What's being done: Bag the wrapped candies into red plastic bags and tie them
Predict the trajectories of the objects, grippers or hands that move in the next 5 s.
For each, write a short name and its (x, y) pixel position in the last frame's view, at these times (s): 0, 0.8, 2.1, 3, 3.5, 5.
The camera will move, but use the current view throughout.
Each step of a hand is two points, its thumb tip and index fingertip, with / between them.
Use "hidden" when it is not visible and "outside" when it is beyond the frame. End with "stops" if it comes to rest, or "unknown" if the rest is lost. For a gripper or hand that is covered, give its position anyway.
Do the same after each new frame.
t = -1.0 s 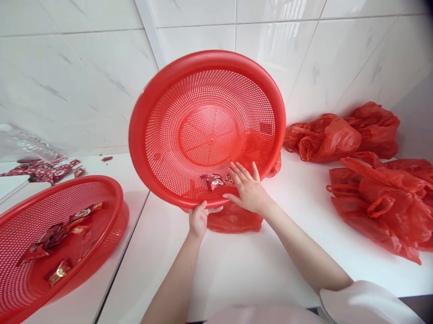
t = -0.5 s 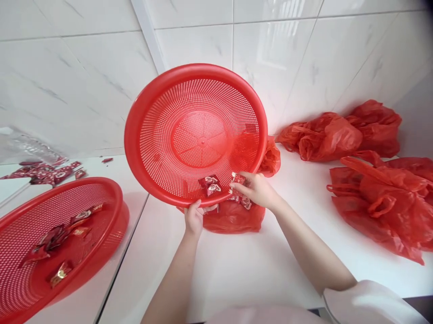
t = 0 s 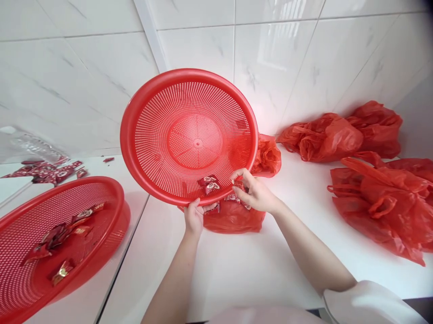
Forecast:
red plastic colander: (190, 137) (193, 137) (211, 137) (185, 134) (184, 135) (283, 115)
red plastic colander: (59, 243) (59, 243) (59, 243) (59, 243) (59, 243) (10, 274)
red wrapped candy: (238, 183) (243, 168) hidden hidden hidden hidden
dark red wrapped candy: (210, 184) (210, 184) (229, 191) hidden hidden hidden
left hand: (200, 197)/(195, 185) (201, 197)/(193, 184) (208, 199)/(206, 187) (195, 197)/(193, 184) (195, 196)/(191, 183) (121, 215)/(124, 214)
right hand: (235, 189)/(232, 181) (247, 168)/(244, 189) (223, 201)/(222, 192) (237, 182)/(245, 202) (236, 182)/(249, 198) (289, 151)/(283, 153)

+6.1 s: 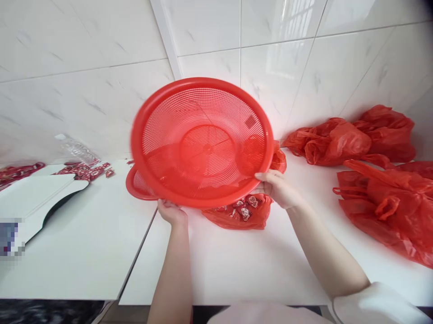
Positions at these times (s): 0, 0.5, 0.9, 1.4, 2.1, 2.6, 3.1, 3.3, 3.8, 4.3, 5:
red plastic colander: (203, 144) (81, 252) (76, 259) (80, 235) stops
red plastic colander: (155, 181) (187, 165) stops
red plastic bag: (240, 213) (240, 213) (240, 213) (240, 213) (233, 209) (242, 198) (238, 199) (231, 200) (232, 205) (236, 215) (229, 197)
right hand: (255, 175)/(248, 177) (164, 245)/(160, 254) (133, 252)/(138, 259) (140, 263)/(133, 248) (263, 220)/(255, 214) (291, 164)/(289, 161) (297, 144)/(284, 139) (270, 158)/(266, 150) (262, 185)/(256, 186) (248, 188)/(234, 178) (248, 201)/(244, 207)

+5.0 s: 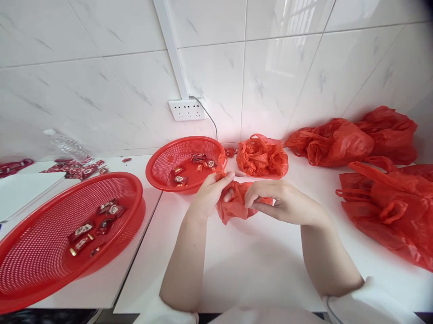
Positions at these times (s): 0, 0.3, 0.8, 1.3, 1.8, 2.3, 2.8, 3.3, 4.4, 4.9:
red plastic bag: (235, 202) (232, 208) (238, 205) (246, 214) (252, 213) (249, 210) (250, 218) (254, 200) outside outside
left hand: (236, 173)/(243, 173) (232, 169)/(239, 166) (244, 194)/(245, 190) (237, 194)/(241, 197) (246, 185)/(245, 185) (250, 195)/(255, 190) (230, 175)/(226, 195) (225, 180)/(223, 196) (232, 194)/(231, 192) (233, 194)/(230, 193)
right hand: (254, 206)/(250, 212) (260, 198)/(255, 203) (252, 197)/(242, 170) (251, 195)/(237, 169) (249, 179)/(251, 185) (260, 171)/(262, 173) (271, 167)/(273, 188) (312, 145)/(313, 170) outside (396, 158)/(399, 152)

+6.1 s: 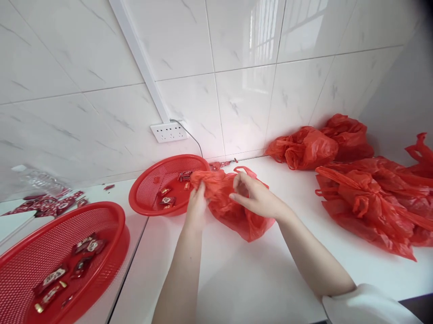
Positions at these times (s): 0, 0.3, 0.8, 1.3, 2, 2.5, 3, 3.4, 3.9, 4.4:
bundle of red plastic bags: (240, 207) (248, 188) (270, 163) stops
red plastic bag: (211, 187) (199, 193) (213, 195) (220, 193) (228, 203) (222, 211) (229, 224) (225, 231) (224, 230) (224, 234)
left hand: (205, 179)/(209, 177) (188, 179)/(192, 180) (205, 188)/(206, 181) (224, 206)/(234, 205) (223, 213)/(220, 201) (211, 211)/(214, 212) unknown
right hand: (235, 199)/(232, 193) (229, 205)/(223, 193) (230, 185)/(230, 189) (233, 186)/(233, 192) (239, 210)/(231, 212) (243, 211)/(239, 206) (255, 219)/(251, 221) (239, 220)/(236, 226) unknown

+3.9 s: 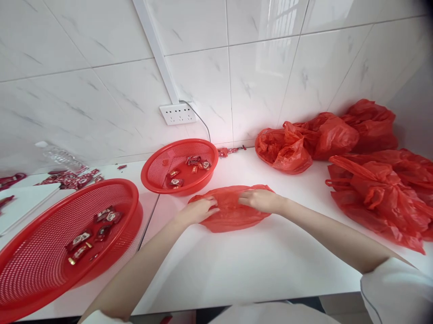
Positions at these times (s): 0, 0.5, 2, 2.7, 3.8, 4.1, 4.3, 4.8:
red plastic colander: (180, 167) (180, 167) (209, 144) (190, 147) (218, 145) (200, 144) (183, 143) (187, 141)
red plastic bag: (231, 208) (231, 212) (235, 196) stops
dark red wrapped candy: hidden hidden (236, 175) hidden hidden hidden (227, 189) (227, 189)
left hand: (219, 212)/(219, 209) (224, 223)/(229, 201) (219, 197)/(222, 187) (210, 193)/(211, 187) (225, 199)/(222, 186) (215, 195)/(214, 186) (207, 193)/(206, 186) (211, 194)/(209, 187)

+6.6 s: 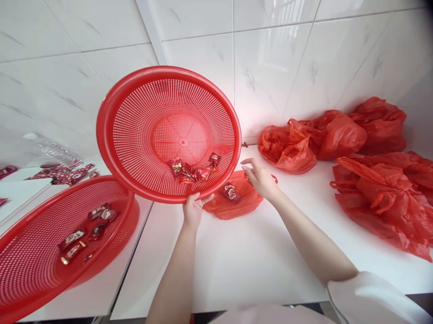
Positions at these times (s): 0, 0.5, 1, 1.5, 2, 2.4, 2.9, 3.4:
red plastic colander: (170, 136) (186, 135) (241, 142) (217, 140) (197, 136) (194, 137) (196, 136) (182, 136)
red and white wrapped candy: hidden hidden (237, 177) (246, 165) (244, 167) (247, 171) stops
left hand: (200, 192)/(196, 183) (207, 195)/(206, 188) (230, 205)/(230, 191) (218, 199)/(218, 190) (208, 195)/(208, 193) (206, 195)/(207, 188) (209, 195)/(208, 188) (203, 193)/(200, 186)
right hand: (244, 168)/(242, 168) (241, 174)/(238, 174) (236, 177)/(235, 171) (248, 165)/(243, 169) (244, 167)/(247, 176) (252, 159)/(251, 177) (259, 154)/(250, 175) (240, 172)/(243, 162)

